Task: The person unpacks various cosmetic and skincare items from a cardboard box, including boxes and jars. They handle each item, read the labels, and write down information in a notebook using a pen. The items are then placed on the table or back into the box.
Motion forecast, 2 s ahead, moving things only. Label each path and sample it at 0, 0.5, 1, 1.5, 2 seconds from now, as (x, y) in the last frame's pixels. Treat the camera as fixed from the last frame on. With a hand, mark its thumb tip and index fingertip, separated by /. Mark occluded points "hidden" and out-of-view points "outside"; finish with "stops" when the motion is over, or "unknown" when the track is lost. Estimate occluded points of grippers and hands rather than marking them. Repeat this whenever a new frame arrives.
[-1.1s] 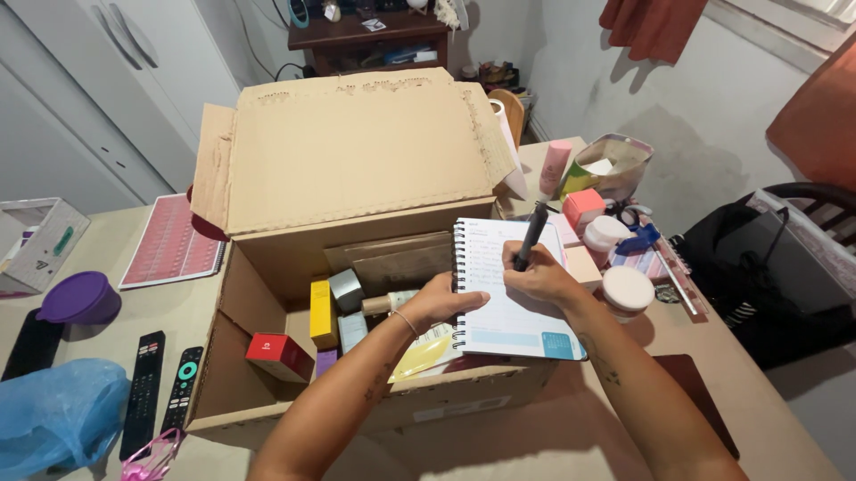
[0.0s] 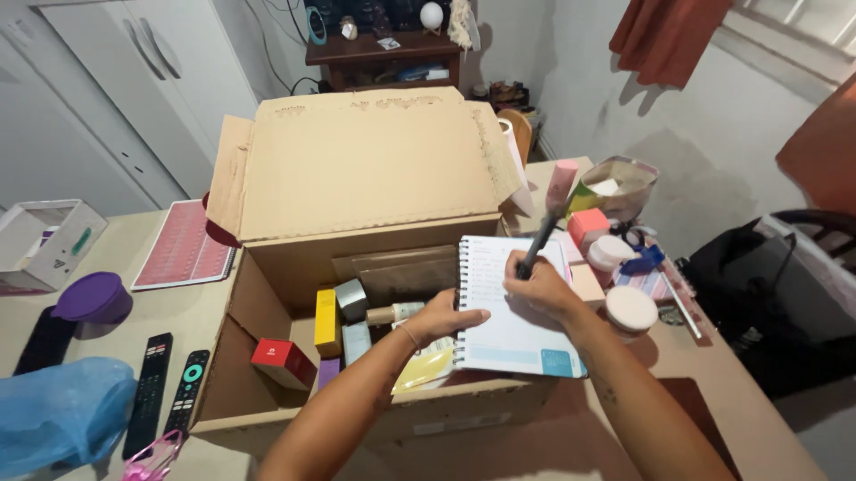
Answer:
black pen: (538, 244) (560, 260) stops
right hand: (498, 285)/(506, 281) (520, 289)/(524, 281) (517, 293)/(520, 284) (517, 292)/(523, 285) (520, 288)/(527, 287)

